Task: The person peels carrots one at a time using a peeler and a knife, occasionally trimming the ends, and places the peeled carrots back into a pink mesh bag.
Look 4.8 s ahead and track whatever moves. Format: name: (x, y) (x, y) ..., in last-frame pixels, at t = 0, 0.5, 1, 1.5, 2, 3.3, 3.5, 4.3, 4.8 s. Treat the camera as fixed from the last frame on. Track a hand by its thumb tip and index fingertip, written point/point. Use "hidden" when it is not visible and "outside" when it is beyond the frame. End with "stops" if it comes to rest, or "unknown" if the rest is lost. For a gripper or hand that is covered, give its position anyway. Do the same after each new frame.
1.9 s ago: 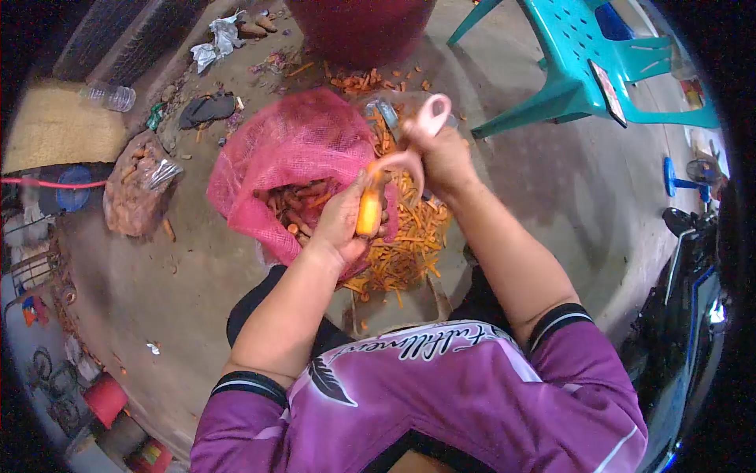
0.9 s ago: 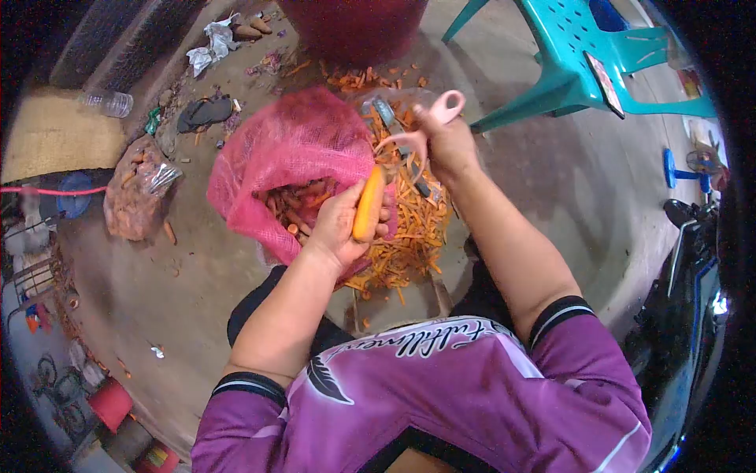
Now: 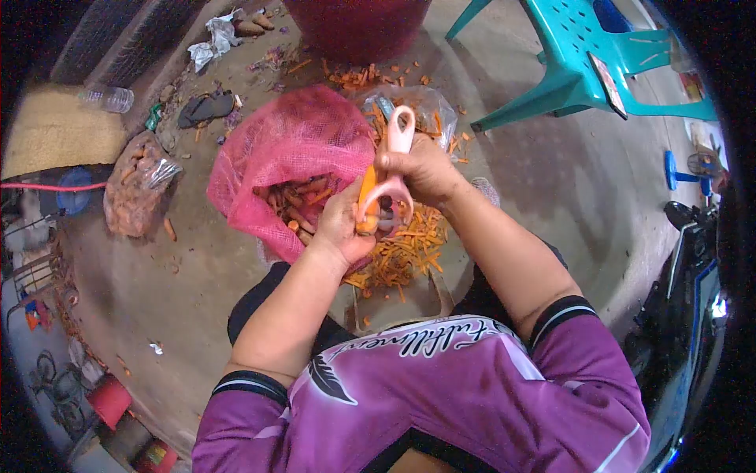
pink Y-shaped peeler: (393, 169) (391, 175) (392, 174) (395, 177) (397, 170) (427, 132) (399, 172) (434, 127) (421, 134)
slender carrot: (367, 199) (366, 199) (369, 199) (367, 199) (372, 194) (374, 202) (370, 198) (378, 206) (380, 214)
left hand: (359, 173)/(383, 173) (359, 168)/(383, 172) (367, 169)/(390, 176) (363, 168)/(386, 174) (370, 173)/(391, 180) (370, 178)/(393, 181) (371, 178)/(390, 179) (374, 182)/(397, 187) (388, 194)/(391, 185)
right hand: (376, 160)/(381, 158) (374, 170)/(377, 166) (373, 174)/(376, 167) (379, 174)/(383, 167) (382, 149)/(385, 155) (416, 113)/(420, 118) (379, 174)/(385, 168) (423, 106)/(428, 109) (408, 117)/(410, 119)

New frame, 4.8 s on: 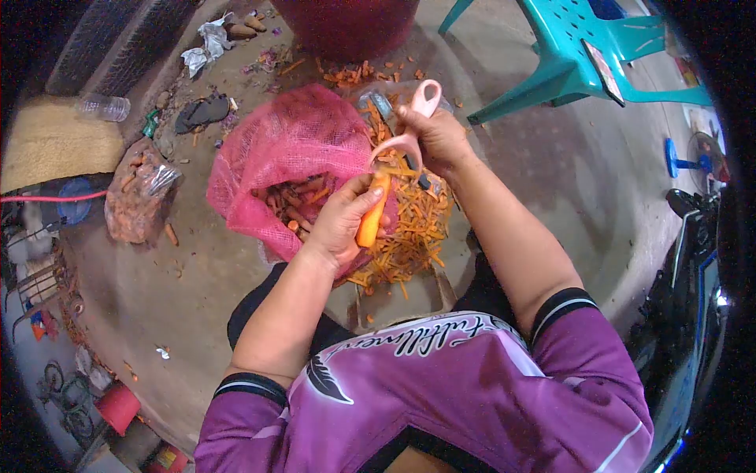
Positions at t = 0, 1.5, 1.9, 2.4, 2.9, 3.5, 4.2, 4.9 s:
pink Y-shaped peeler: (412, 128) (416, 123) (407, 130) (404, 135) (396, 157) (396, 174) stops
large black-handled knife: (393, 125) (393, 125) (393, 125) (393, 125) (393, 125) (397, 131) (378, 155) (343, 158)
slender carrot: (373, 210) (370, 196) (366, 194) (360, 194) (313, 200) (311, 211) (346, 254) (347, 235)
left hand: (380, 190)/(384, 181) (380, 206)/(373, 187) (371, 205)/(364, 186) (374, 205)/(365, 183) (321, 208)/(318, 184) (308, 199)/(317, 182) (359, 252)/(368, 220) (361, 240)/(380, 231)
right hand: (398, 111)/(401, 114) (406, 100)/(407, 105) (393, 108)/(399, 115) (400, 114)/(402, 119) (389, 161)/(410, 167) (396, 157)/(408, 156) (404, 211)/(401, 203) (372, 249)/(373, 190)

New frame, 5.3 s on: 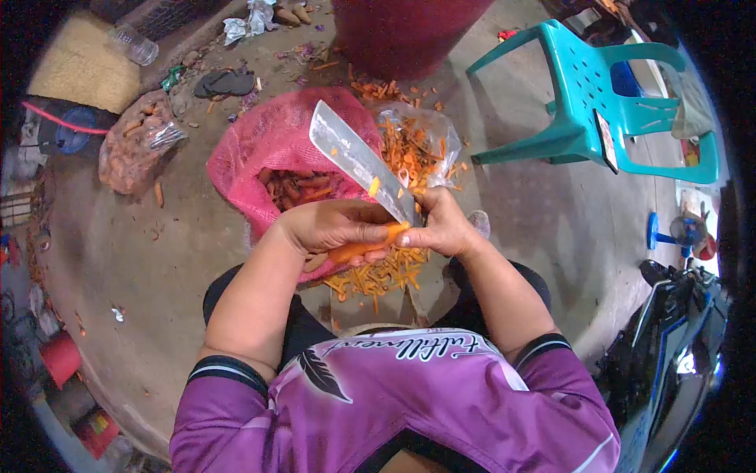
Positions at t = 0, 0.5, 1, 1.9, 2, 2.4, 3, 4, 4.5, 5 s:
pink Y-shaped peeler: (404, 177) (404, 177) (404, 177) (404, 177) (404, 177) (404, 177) (404, 177) (400, 181) (432, 165) (445, 171)
large black-handled knife: (370, 170) (375, 149) (351, 162) (391, 148) (386, 152) (424, 154) (422, 159) (408, 139) stops
slender carrot: (369, 242) (353, 195) (359, 209) (395, 203) (392, 208) (388, 210) hidden hidden hidden hidden
thick tapered carrot: hidden hidden hidden hidden hidden hidden hidden hidden (354, 193) (381, 197)
left hand: (391, 232)/(400, 242) (350, 158)/(365, 164) (345, 163)/(369, 169) (403, 223)/(399, 207) (403, 226)/(400, 219) (394, 228)/(404, 216) (415, 3)/(437, 16) (300, 158)/(294, 155) (345, 171)/(356, 175) (374, 169)/(396, 180)
right hand: (393, 245)/(393, 205) (377, 232)/(405, 185) (362, 226)/(399, 205) (399, 214)/(405, 200) (396, 219)/(402, 206) (422, 166)/(420, 198) (430, 173)/(425, 195) (399, 186)/(412, 182) (434, 147)/(430, 150) (441, 152)/(429, 159)

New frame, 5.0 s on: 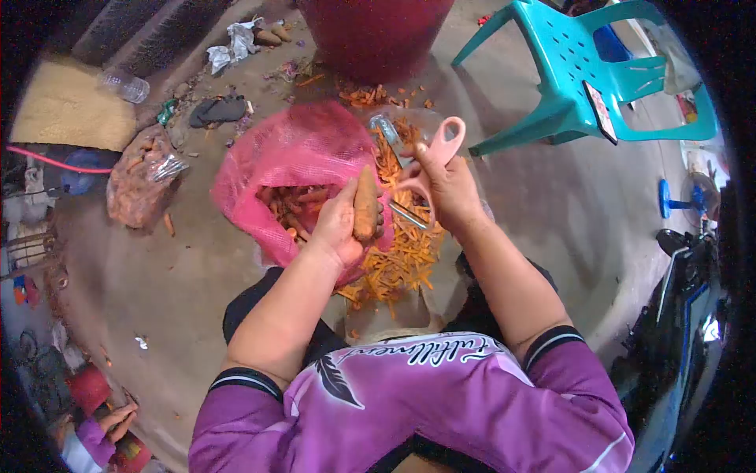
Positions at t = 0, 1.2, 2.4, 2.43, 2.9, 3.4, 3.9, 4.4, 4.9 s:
pink Y-shaped peeler: (426, 169) (394, 182) (401, 192) (403, 189) (446, 149) (449, 151) (420, 196) (463, 153) (430, 190)
thick tapered carrot: (366, 205) (370, 217) (368, 218) (368, 218) (374, 216) (384, 223) (379, 230) (390, 222) (381, 222)
left hand: (355, 177)/(380, 186) (368, 185)/(391, 193) (365, 191)/(386, 196) (365, 192)/(385, 196) (367, 188)/(388, 201) (382, 199)/(401, 208) (384, 195)/(402, 202) (387, 194)/(406, 204) (381, 189)/(399, 195)
right hand: (416, 150)/(406, 159) (384, 183)/(390, 182) (376, 208)/(385, 200) (378, 204)/(387, 198) (430, 134)/(436, 140) (429, 142)/(436, 144) (387, 205)/(394, 200) (441, 136)/(444, 139) (394, 196)/(399, 193)

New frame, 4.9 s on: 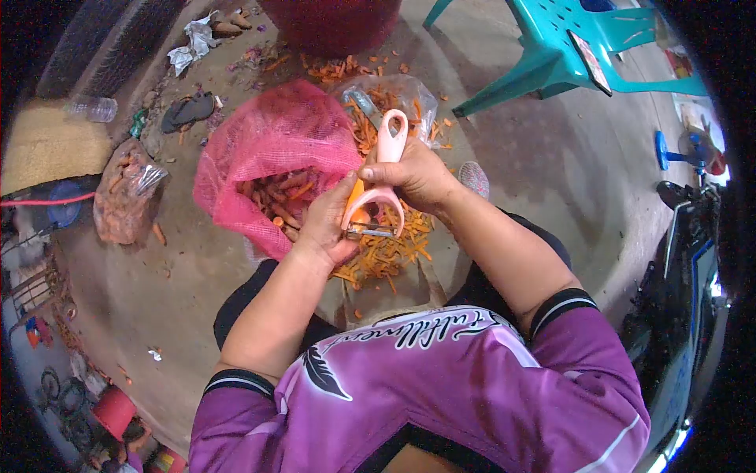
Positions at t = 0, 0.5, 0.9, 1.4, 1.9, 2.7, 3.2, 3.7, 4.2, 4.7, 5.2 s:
pink Y-shaped peeler: (384, 175) (385, 171) (424, 122) (406, 139) (394, 155) (428, 120) (423, 122) (415, 131) (421, 125) (417, 129) (413, 136)
thick tapered carrot: (356, 206) (355, 204) (366, 209) (364, 212) (362, 215) (369, 210) (372, 215) stops
left hand: (349, 170)/(372, 173) (355, 174)/(376, 177) (360, 180)/(382, 186) (357, 180)/(378, 186) (355, 174)/(375, 179) (361, 179)/(384, 191) (363, 180)/(389, 191) (368, 181)/(393, 186) (373, 194)/(389, 189) (386, 207)/(394, 189) (388, 210)/(395, 204)
right hand: (362, 177)/(369, 172) (364, 177)/(371, 167) (408, 111)/(413, 112) (386, 136)/(394, 130) (374, 151)/(383, 150) (412, 109)/(416, 111) (406, 111)/(413, 114) (397, 119)/(402, 120) (405, 114)/(410, 115) (403, 115)/(404, 119) (395, 127)/(401, 128)

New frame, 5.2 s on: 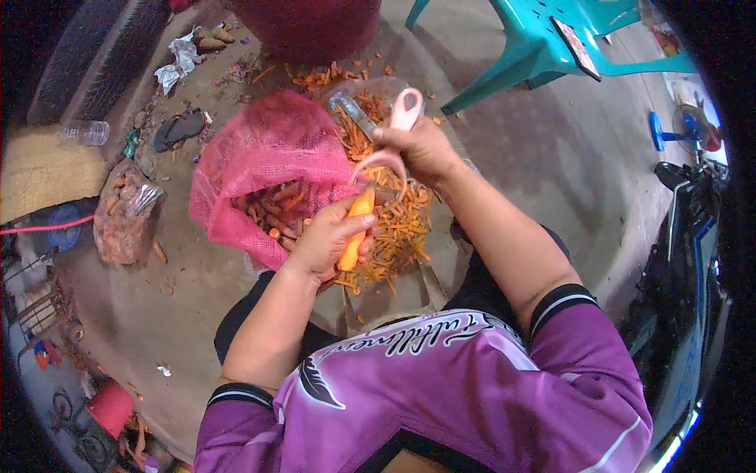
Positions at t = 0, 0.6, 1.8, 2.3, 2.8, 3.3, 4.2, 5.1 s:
pink Y-shaped peeler: (393, 142) (381, 156) (397, 140) (411, 129) (403, 141) (410, 133) (331, 164) hidden
large black-handled knife: (358, 117) (358, 117) (358, 117) (358, 117) (358, 117) (358, 117) (366, 122) (291, 184)
thick tapered carrot: (356, 231) (356, 233) (359, 206) (366, 206) (371, 208) (336, 184) (293, 200) (350, 235)
left hand: (372, 220)/(380, 212) (380, 222)/(380, 197) (373, 217)/(363, 200) (385, 218)/(375, 198) (393, 221)/(385, 195) (339, 181)/(333, 167) (302, 210)/(310, 185) (369, 251)/(365, 225)
right hand: (373, 135)/(380, 135) (361, 152)/(367, 149) (378, 125)/(384, 128) (402, 101)/(396, 112) (388, 116)/(388, 122) (388, 127)/(406, 136) (379, 153)/(391, 141) (359, 261)/(373, 202)

